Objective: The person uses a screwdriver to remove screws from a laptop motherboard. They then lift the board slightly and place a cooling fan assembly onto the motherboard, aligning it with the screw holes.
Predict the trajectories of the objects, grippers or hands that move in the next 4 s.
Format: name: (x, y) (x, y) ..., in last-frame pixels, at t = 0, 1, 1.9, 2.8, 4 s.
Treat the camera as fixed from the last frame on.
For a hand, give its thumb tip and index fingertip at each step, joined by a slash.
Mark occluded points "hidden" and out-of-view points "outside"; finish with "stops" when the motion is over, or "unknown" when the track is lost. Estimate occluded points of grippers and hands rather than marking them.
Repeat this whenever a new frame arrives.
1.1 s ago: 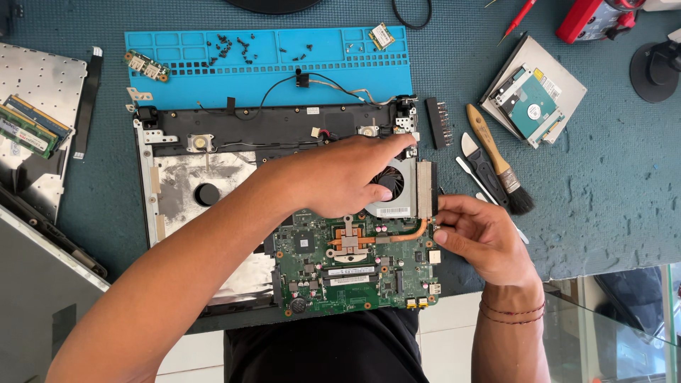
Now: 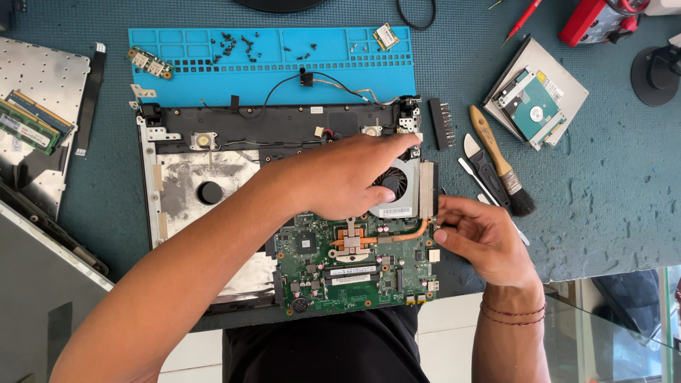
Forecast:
left hand: (386, 191)/(408, 139) (388, 195)/(399, 141) (383, 217)/(401, 140) (369, 225)/(381, 170) (357, 249)/(348, 195)
right hand: (434, 237)/(428, 208) (433, 237)/(428, 206) (429, 198)/(427, 184) (414, 211)/(428, 175) (439, 214)/(429, 190)

